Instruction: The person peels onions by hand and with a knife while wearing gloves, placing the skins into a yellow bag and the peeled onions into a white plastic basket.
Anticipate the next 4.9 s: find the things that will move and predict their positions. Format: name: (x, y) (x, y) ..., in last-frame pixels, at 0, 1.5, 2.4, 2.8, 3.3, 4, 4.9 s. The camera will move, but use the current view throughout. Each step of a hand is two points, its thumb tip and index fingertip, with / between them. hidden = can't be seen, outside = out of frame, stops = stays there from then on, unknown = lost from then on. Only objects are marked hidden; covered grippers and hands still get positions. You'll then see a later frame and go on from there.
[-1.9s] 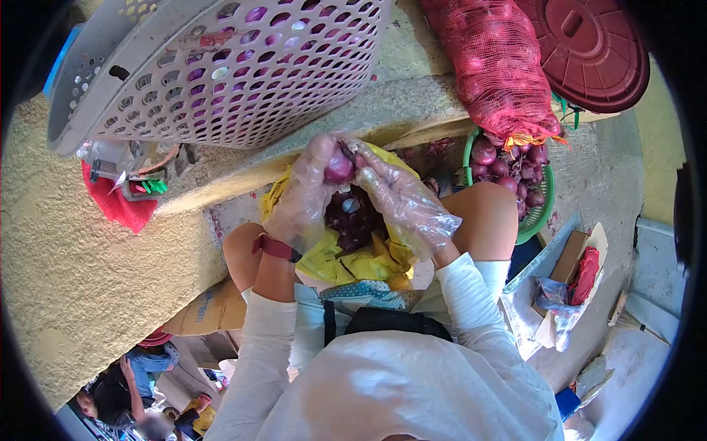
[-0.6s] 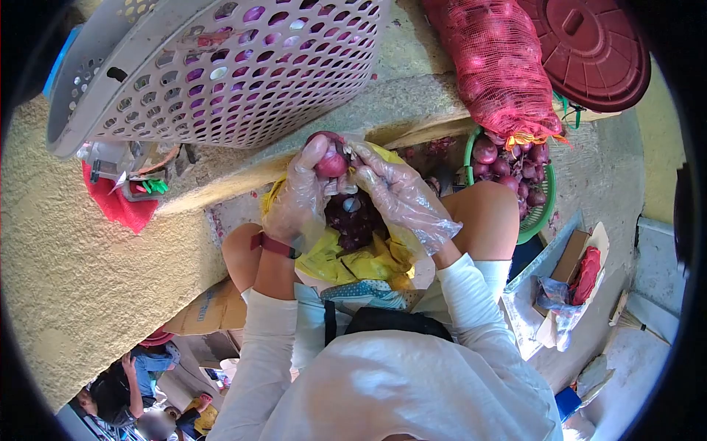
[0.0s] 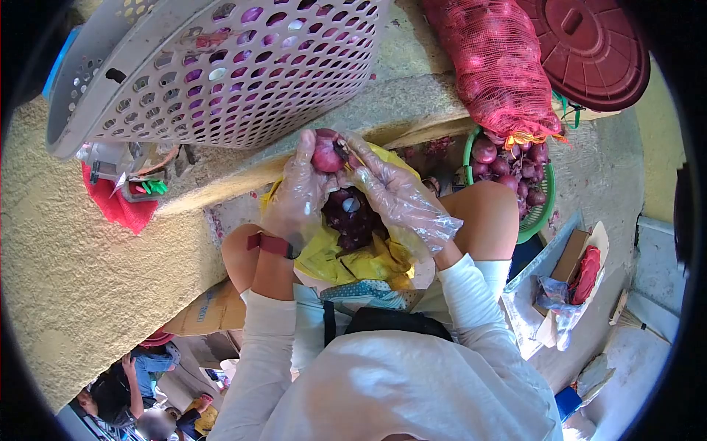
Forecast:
red onion: (327, 152) (331, 199) (319, 177) (324, 163) (339, 165) (337, 157) (306, 146)
small knife with red handle: (350, 157) (370, 210) (346, 186) (376, 156) (373, 166) (364, 163) (389, 143)
left hand: (309, 128)/(339, 137) (338, 158)/(359, 179) (302, 143)/(340, 163) (301, 139)/(330, 143) (319, 135)/(344, 143) (310, 135)/(336, 134) (279, 124)/(298, 117)
right hand: (357, 174)/(350, 143) (373, 221)/(343, 188) (355, 199)/(338, 178) (370, 167)/(365, 169) (346, 191)/(372, 167) (338, 171)/(365, 179) (382, 161)/(380, 154)

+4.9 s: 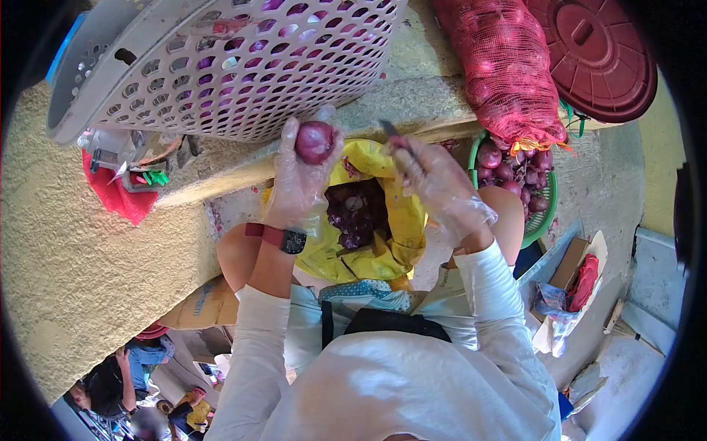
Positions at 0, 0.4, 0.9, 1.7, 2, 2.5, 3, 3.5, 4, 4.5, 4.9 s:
red onion: (315, 142) (326, 144) (323, 143) (332, 142) (339, 142) (344, 145) (347, 143) (338, 138) (339, 140) (345, 141) (338, 146)
small knife with red handle: (399, 143) (449, 123) (445, 155) (446, 151) (447, 149) (392, 125) (384, 125) (376, 123) (371, 130) (373, 133) (364, 132)
left hand: (288, 118)/(307, 112) (304, 121)/(323, 116) (305, 121)/(321, 120) (328, 131)/(331, 119) (354, 147)/(337, 122) (368, 164)/(336, 120) (358, 171)/(350, 117) (297, 124)/(332, 101) (301, 119)/(331, 94) (316, 118)/(341, 103) (303, 123)/(339, 121)
right hand: (391, 161)/(388, 154) (445, 119)/(435, 118) (436, 152)/(439, 149) (434, 169)/(437, 166) (439, 156)/(443, 152) (372, 148)/(396, 129) (354, 171)/(386, 135) (348, 165)/(383, 134) (343, 169)/(372, 140) (350, 175)/(379, 136) (340, 183)/(371, 132)

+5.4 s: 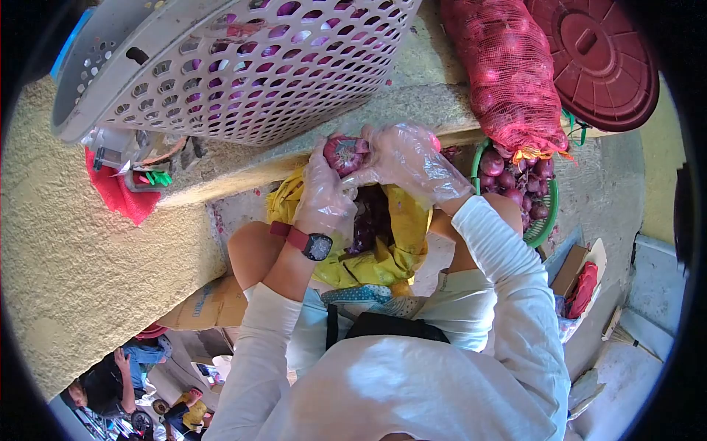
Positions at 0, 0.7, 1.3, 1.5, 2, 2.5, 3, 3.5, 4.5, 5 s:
red onion: (345, 154) (337, 157) (337, 152) (335, 156) (326, 155) (324, 157) (314, 159) (320, 166) (327, 150) (328, 146)
small knife with red handle: (368, 146) (362, 146) (366, 143) (362, 146) (356, 157) (358, 158) (377, 209) (382, 216) (368, 139) (365, 135)
left hand: (322, 136)/(340, 137) (320, 133)/(336, 134) (318, 128)/(340, 127) (321, 130)/(339, 126) (308, 139)/(323, 138) (303, 131)/(322, 128) (296, 133)/(316, 131) (292, 145)/(317, 138) (291, 127)/(328, 118) (306, 116)/(335, 110)
right hand: (347, 191)/(376, 148) (346, 189)/(368, 143) (347, 182)/(374, 147) (344, 185)/(372, 148) (335, 182)/(363, 161) (337, 177)/(366, 157) (365, 230)/(382, 214) (372, 238)/(387, 218) (343, 182)/(377, 148) (342, 169)/(373, 138)

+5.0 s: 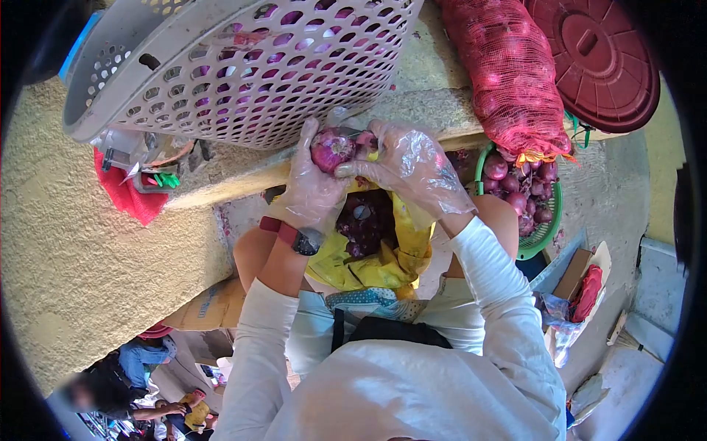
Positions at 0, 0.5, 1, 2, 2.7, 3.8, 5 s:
small knife with red handle: (368, 139) (372, 133) (366, 138) (366, 144) (372, 142) (364, 175) (371, 137)
left hand: (311, 120)/(339, 115) (320, 123)/(341, 117) (319, 125)/(337, 115) (323, 126)/(342, 121) (324, 121)/(350, 117) (309, 127)/(325, 126) (320, 125)/(342, 125)
right hand: (345, 172)/(376, 142) (348, 170)/(378, 140) (342, 177)/(378, 141) (341, 178)/(368, 143) (345, 170)/(379, 149) (352, 188)/(376, 180) (353, 173)/(377, 148)

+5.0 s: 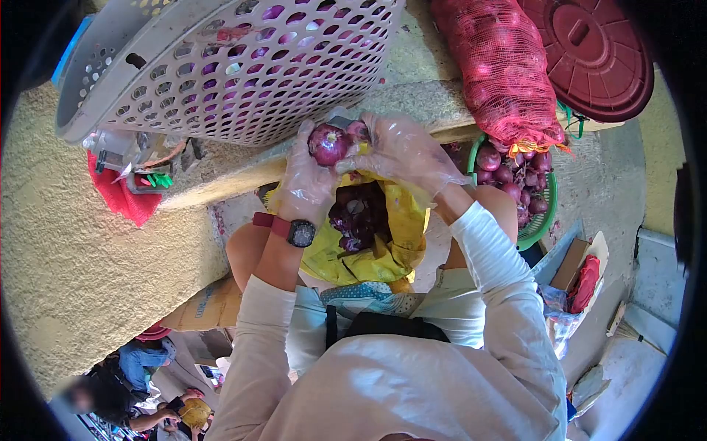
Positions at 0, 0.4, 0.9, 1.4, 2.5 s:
red onion: (328, 144) (327, 139) (325, 137) (319, 138) (322, 129)
small knife with red handle: (359, 129) (364, 122) (357, 130) (358, 126) (372, 122)
left hand: (309, 119)/(331, 119) (308, 118)/(330, 113) (302, 119)/(324, 115) (296, 120)/(315, 111) (308, 123)/(319, 99)
right hand: (342, 165)/(366, 141) (346, 156)/(372, 125) (338, 160)/(360, 148) (340, 162)/(354, 146) (354, 138)/(366, 142)

